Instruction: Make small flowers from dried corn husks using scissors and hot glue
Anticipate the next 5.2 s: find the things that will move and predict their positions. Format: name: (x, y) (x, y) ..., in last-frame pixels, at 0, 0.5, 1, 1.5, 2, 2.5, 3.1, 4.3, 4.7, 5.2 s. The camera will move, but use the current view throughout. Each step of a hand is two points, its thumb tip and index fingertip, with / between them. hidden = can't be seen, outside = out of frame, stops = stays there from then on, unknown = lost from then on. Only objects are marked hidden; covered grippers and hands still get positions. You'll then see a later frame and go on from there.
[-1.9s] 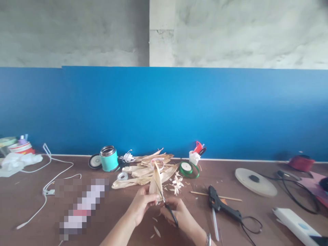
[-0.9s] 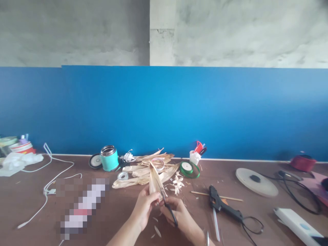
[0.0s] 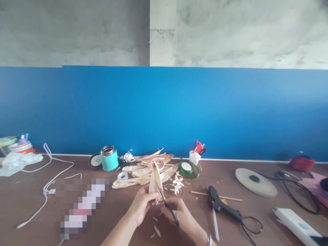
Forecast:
left hand: (160, 195)/(158, 194) (160, 196)/(159, 194) (158, 194)/(159, 190) (156, 189)/(155, 188) (157, 191)/(156, 190) (157, 191)/(156, 190) (156, 190)/(155, 189) (155, 188)/(156, 186) (157, 190)/(158, 189) (159, 192)/(160, 189)
right hand: (159, 207)/(159, 209) (159, 208)/(160, 209) (162, 209)/(160, 210) (159, 213)/(159, 211) (160, 215)/(159, 211) (160, 214)/(159, 211) (162, 212)/(160, 211) (163, 212)/(160, 210) (161, 213)/(159, 211) (160, 212)/(158, 209)

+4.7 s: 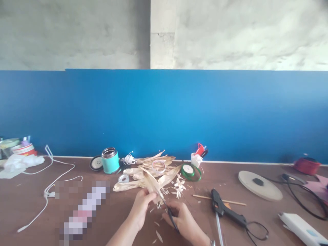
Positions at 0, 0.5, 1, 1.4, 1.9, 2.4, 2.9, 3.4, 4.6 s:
pointed dried corn husk: (152, 184) (152, 186) (153, 187) (153, 189) (153, 190) (154, 190) (147, 183) (148, 178) (150, 179)
left hand: (159, 193)/(159, 192) (160, 195)/(162, 192) (161, 196)/(163, 192) (162, 197)/(163, 195) (162, 197)/(162, 194) (163, 198)/(161, 196) (154, 187)/(151, 188) (152, 185)/(152, 183) (154, 188)/(153, 186)

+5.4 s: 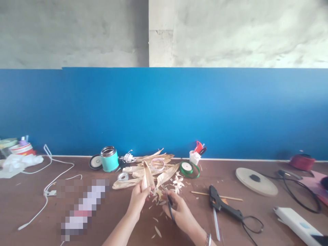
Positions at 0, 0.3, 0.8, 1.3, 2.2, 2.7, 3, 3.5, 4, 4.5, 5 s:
black-handled scissors: (169, 201) (170, 197) (170, 195) (170, 196) (175, 196) (173, 193) (171, 195) (170, 196) (170, 196) (170, 196) (173, 194)
pointed dried corn husk: (148, 178) (148, 178) (140, 176) (142, 176) (146, 177) (146, 177) (151, 179) (154, 182) (155, 182) (151, 178) (144, 176)
left hand: (152, 186)/(151, 183) (152, 185)/(150, 183) (145, 182)/(146, 182) (147, 183)/(148, 183) (149, 185)/(151, 184) (148, 186)/(152, 182) (150, 187)/(153, 188) (154, 189)/(156, 196) (156, 190)/(158, 197) (152, 187)/(155, 190) (146, 184)/(148, 184)
right hand: (164, 208)/(161, 196) (169, 205)/(165, 196) (169, 202)/(166, 193) (167, 203)/(164, 195) (169, 197)/(169, 192) (172, 201)/(168, 190) (171, 203)/(166, 192) (170, 205)/(165, 194) (169, 204)/(164, 193) (170, 204)/(165, 194) (172, 200)/(169, 191)

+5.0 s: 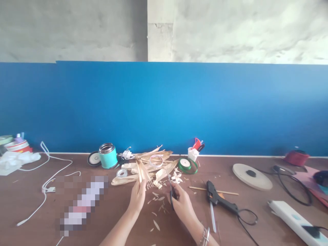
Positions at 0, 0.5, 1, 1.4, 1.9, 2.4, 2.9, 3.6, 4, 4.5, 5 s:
pointed dried corn husk: (142, 172) (126, 172) (136, 172) (144, 173) (156, 179) (149, 176) (153, 178) (157, 181) (145, 174) stops
left hand: (145, 179)/(147, 180) (136, 173)/(136, 175) (142, 175)/(143, 179) (150, 187)/(149, 183) (150, 195)/(153, 189) (153, 190)/(153, 187) (160, 195)/(159, 191) (160, 194)/(160, 190) (155, 187)/(152, 189) (152, 188)/(152, 184) (148, 191)/(149, 185)
right hand: (170, 195)/(167, 186) (169, 189)/(170, 185) (166, 198)/(163, 192) (169, 196)/(166, 192) (167, 195)/(166, 192) (168, 195)/(166, 187) (167, 196)/(166, 186) (171, 195)/(168, 186) (170, 192)/(169, 184) (170, 193)/(168, 184) (170, 202)/(165, 190)

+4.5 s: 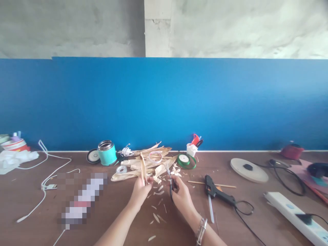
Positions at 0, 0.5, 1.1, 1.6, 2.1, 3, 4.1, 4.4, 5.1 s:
black-handled scissors: (171, 183) (168, 187) (160, 207) (171, 189) (175, 184) (174, 186) (164, 196) stops
pointed dried corn husk: (143, 169) (144, 169) (136, 168) (140, 168) (157, 177) (164, 178) (142, 169) (142, 171) (146, 174)
left hand: (152, 183)/(152, 180) (147, 187)/(149, 181) (143, 182)/(141, 177) (147, 184)/(147, 178) (155, 199)/(160, 192) (162, 185)/(163, 186) (148, 172)/(147, 172) (149, 173)/(147, 173) (153, 176)/(151, 175)
right hand: (170, 188)/(168, 179) (170, 196)/(164, 184) (162, 224)/(153, 212) (169, 194)/(166, 186) (172, 189)/(170, 183) (166, 187)/(169, 179) (159, 200)/(158, 198) (157, 203)/(156, 197) (157, 200)/(156, 196)

